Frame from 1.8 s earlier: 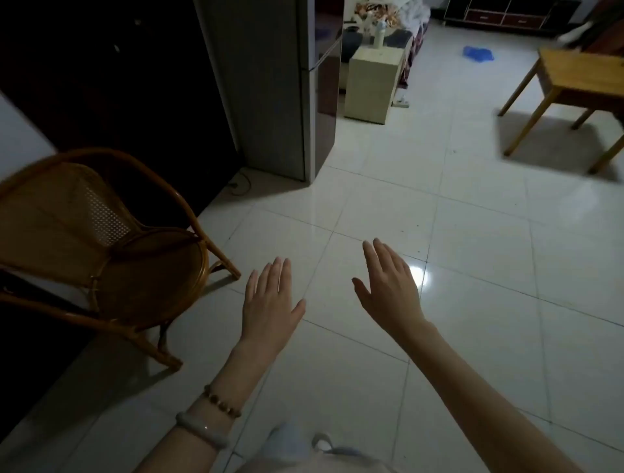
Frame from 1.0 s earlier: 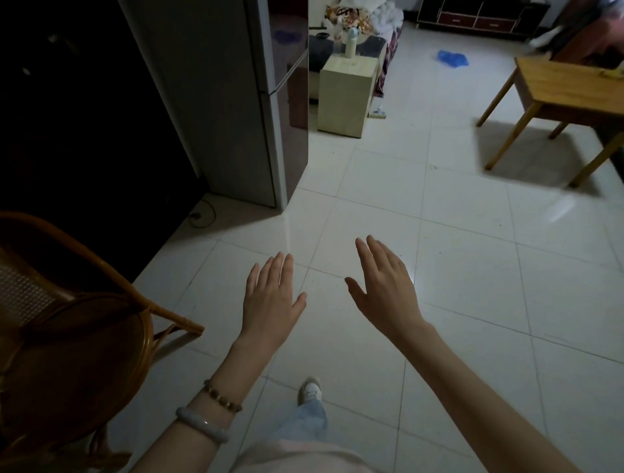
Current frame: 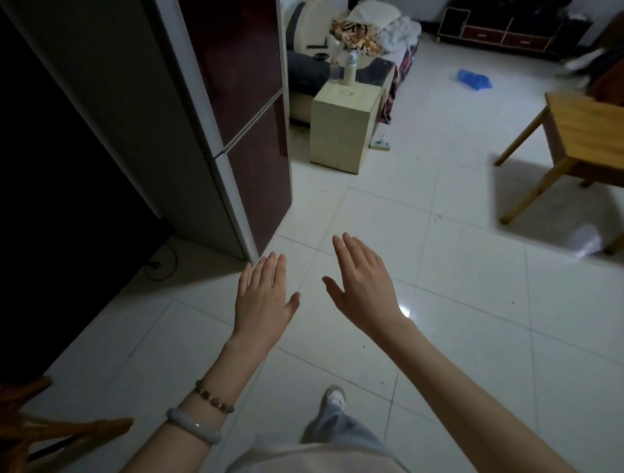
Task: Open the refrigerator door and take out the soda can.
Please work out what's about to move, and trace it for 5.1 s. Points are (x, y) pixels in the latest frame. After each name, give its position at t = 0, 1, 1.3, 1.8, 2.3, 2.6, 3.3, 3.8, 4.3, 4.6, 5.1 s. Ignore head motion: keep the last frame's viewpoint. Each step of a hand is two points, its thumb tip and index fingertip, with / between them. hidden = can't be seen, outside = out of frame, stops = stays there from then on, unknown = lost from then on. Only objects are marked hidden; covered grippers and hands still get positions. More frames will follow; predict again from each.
dark red upper refrigerator door: (232, 49) (232, 49) (232, 49) (232, 49) (232, 49) (232, 49) outside outside outside outside outside
left hand: (303, 284)/(280, 245) (281, 153)/(260, 128) (261, 129)/(239, 105) (237, 113)/(210, 96) (165, 25)/(128, 14) (164, 10)/(147, 7) (190, 25)/(174, 20) (254, 25)/(232, 13) (345, 19)/(329, 4) (395, 12)/outside (407, 29)/(392, 7)
right hand: (327, 284)/(340, 243) (300, 137)/(299, 108) (277, 114)/(272, 87) (251, 102)/(237, 76) (200, 27)/outside (194, 26)/outside (221, 34)/outside (272, 46)/outside (345, 51)/outside (378, 35)/outside (412, 24)/outside

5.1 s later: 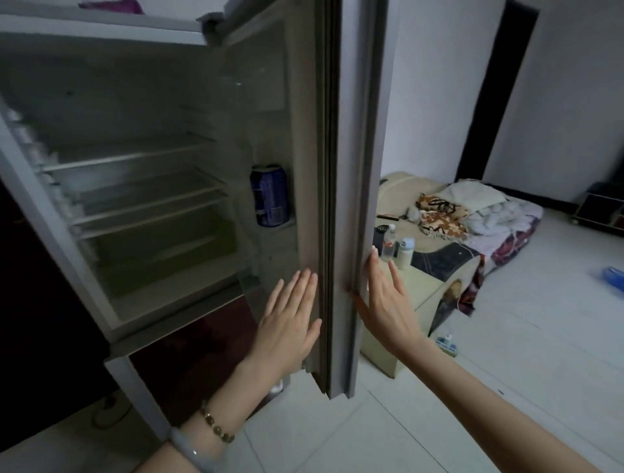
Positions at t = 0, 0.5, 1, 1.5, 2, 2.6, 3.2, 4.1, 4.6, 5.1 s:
dark red upper refrigerator door: (293, 195) (324, 166) (334, 154) (329, 154) (326, 153) (322, 153) (337, 154) stops
blue Pepsi soda can: (270, 196) (270, 196) (270, 196) (270, 196) (270, 196) (270, 196) (270, 196) (373, 153) (376, 139) (362, 183)
left hand: (320, 319)/(309, 278) (382, 283)/(378, 251) (404, 253)/(401, 226) (406, 238)/(403, 211) (409, 221)/(407, 195) (411, 217)/(409, 193) (419, 195)/(410, 182) (380, 160)/(357, 152) (390, 142)/(365, 130) (387, 184)/(363, 168)
right hand: (352, 300)/(372, 248) (418, 256)/(433, 215) (432, 227)/(445, 189) (432, 212)/(436, 179) (426, 207)/(424, 179) (423, 210)/(422, 181) (427, 173)/(419, 166) (391, 161)/(376, 158) (396, 154)/(381, 134) (388, 216)/(376, 196)

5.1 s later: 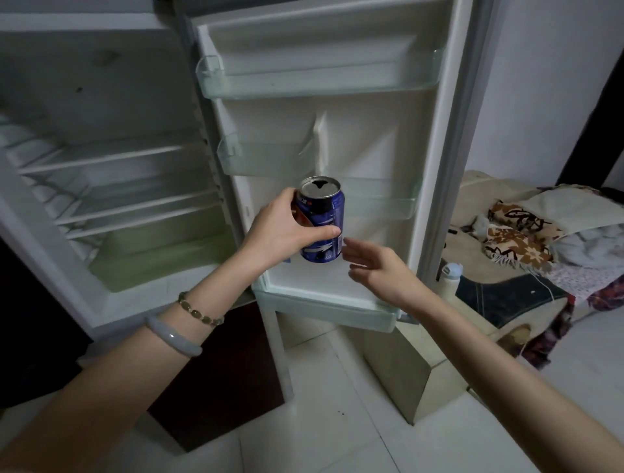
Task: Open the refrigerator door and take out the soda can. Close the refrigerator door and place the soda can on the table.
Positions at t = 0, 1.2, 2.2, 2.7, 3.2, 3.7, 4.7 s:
dark red upper refrigerator door: (331, 161) (331, 161) (348, 169) (376, 181) (338, 213) (258, 216) (44, 210)
blue Pepsi soda can: (320, 219) (393, 303) (401, 281) (397, 301) (356, 379) outside outside
left hand: (340, 231)/(314, 200) (467, 308)/(423, 288) (476, 281)/(431, 260) (473, 304)/(439, 284) (441, 378)/(396, 368) outside outside
right hand: (352, 273)/(344, 237) (471, 325)/(437, 309) (454, 247)/(456, 207) (462, 286)/(471, 226) (421, 347)/(402, 305) (292, 408)/(250, 387) (11, 379)/outside

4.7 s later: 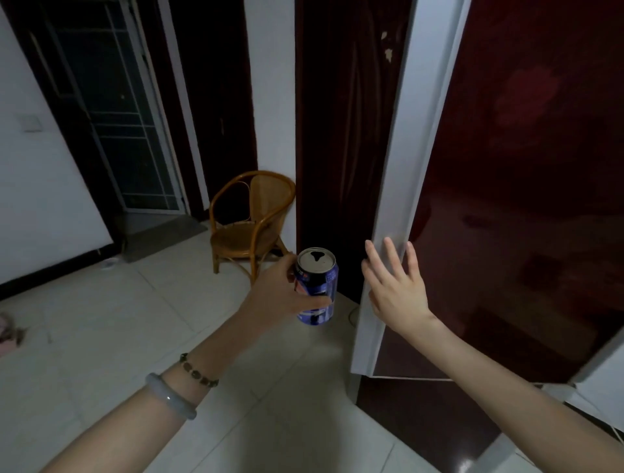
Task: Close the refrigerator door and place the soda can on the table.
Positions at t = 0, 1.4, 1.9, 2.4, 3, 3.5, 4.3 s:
dark red upper refrigerator door: (522, 185) (442, 132) (426, 171) (426, 171) (426, 171) hidden hidden
blue Pepsi soda can: (316, 286) (352, 185) (361, 207) (334, 271) (246, 460) outside hidden
left hand: (333, 300)/(314, 262) (349, 188)/(358, 178) (351, 214)/(367, 199) (312, 275)/(347, 268) (215, 415)/(249, 449) outside unknown
right hand: (384, 284)/(375, 259) (386, 205)/(387, 202) (359, 239)/(366, 232) (319, 305)/(335, 300) (205, 472)/outside outside unknown

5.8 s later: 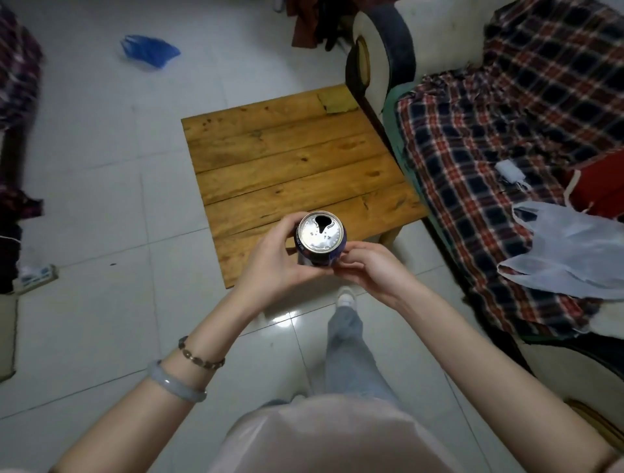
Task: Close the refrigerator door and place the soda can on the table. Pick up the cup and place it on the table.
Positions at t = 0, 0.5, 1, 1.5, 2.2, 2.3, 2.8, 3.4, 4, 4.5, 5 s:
blue Pepsi soda can: (320, 239) (328, 133) (307, 114) (293, 150) (290, 153) (290, 153) (290, 153) (290, 153) hidden hidden hidden
left hand: (338, 270)/(319, 215) (343, 150)/(323, 116) (320, 128)/(302, 104) (303, 164)/(288, 148) (296, 176)/(277, 159) (291, 178)/(272, 161) (254, 181)/(221, 161) (194, 330)/(119, 341) outside outside outside
right hand: (340, 261)/(326, 250) (344, 159)/(331, 157) (324, 134)/(316, 133) (303, 164)/(295, 159) (306, 171)/(301, 167) (309, 174)/(303, 170) (269, 150)/(245, 139) (169, 270)/(110, 279) outside outside outside

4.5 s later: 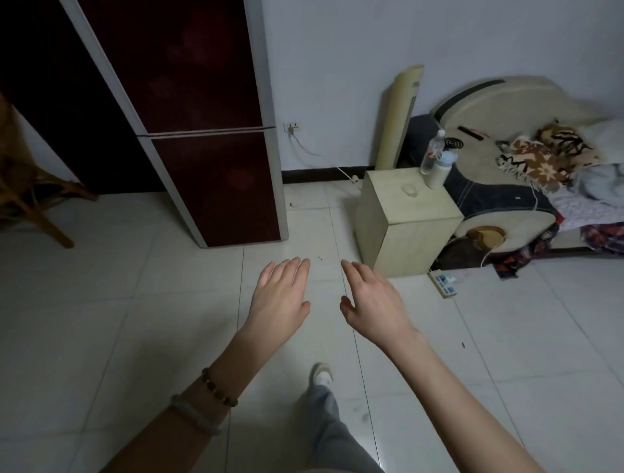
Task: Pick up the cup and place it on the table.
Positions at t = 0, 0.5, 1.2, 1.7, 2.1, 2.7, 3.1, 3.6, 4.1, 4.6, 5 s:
clear plastic cup: (409, 189) (409, 189) (409, 189) (409, 189) (409, 189) (409, 189) (409, 189) (415, 189) (439, 142) (443, 138) (415, 169)
left hand: (303, 309)/(301, 267) (318, 193)/(316, 163) (326, 128)/(335, 107) (362, 121)/(374, 107) (393, 121)/(406, 109) (410, 148)/(421, 142) (407, 183)/(419, 178) (412, 187)/(419, 185) (431, 139)/(447, 135) (431, 132)/(454, 132) (402, 159)/(427, 162)
right hand: (346, 297)/(344, 258) (342, 179)/(341, 155) (353, 117)/(361, 104) (384, 121)/(397, 113) (413, 127)/(427, 122) (420, 160)/(435, 162) (412, 191)/(424, 194) (413, 189)/(421, 188) (433, 145)/(446, 141) (426, 140)/(444, 134) (393, 172)/(413, 172)

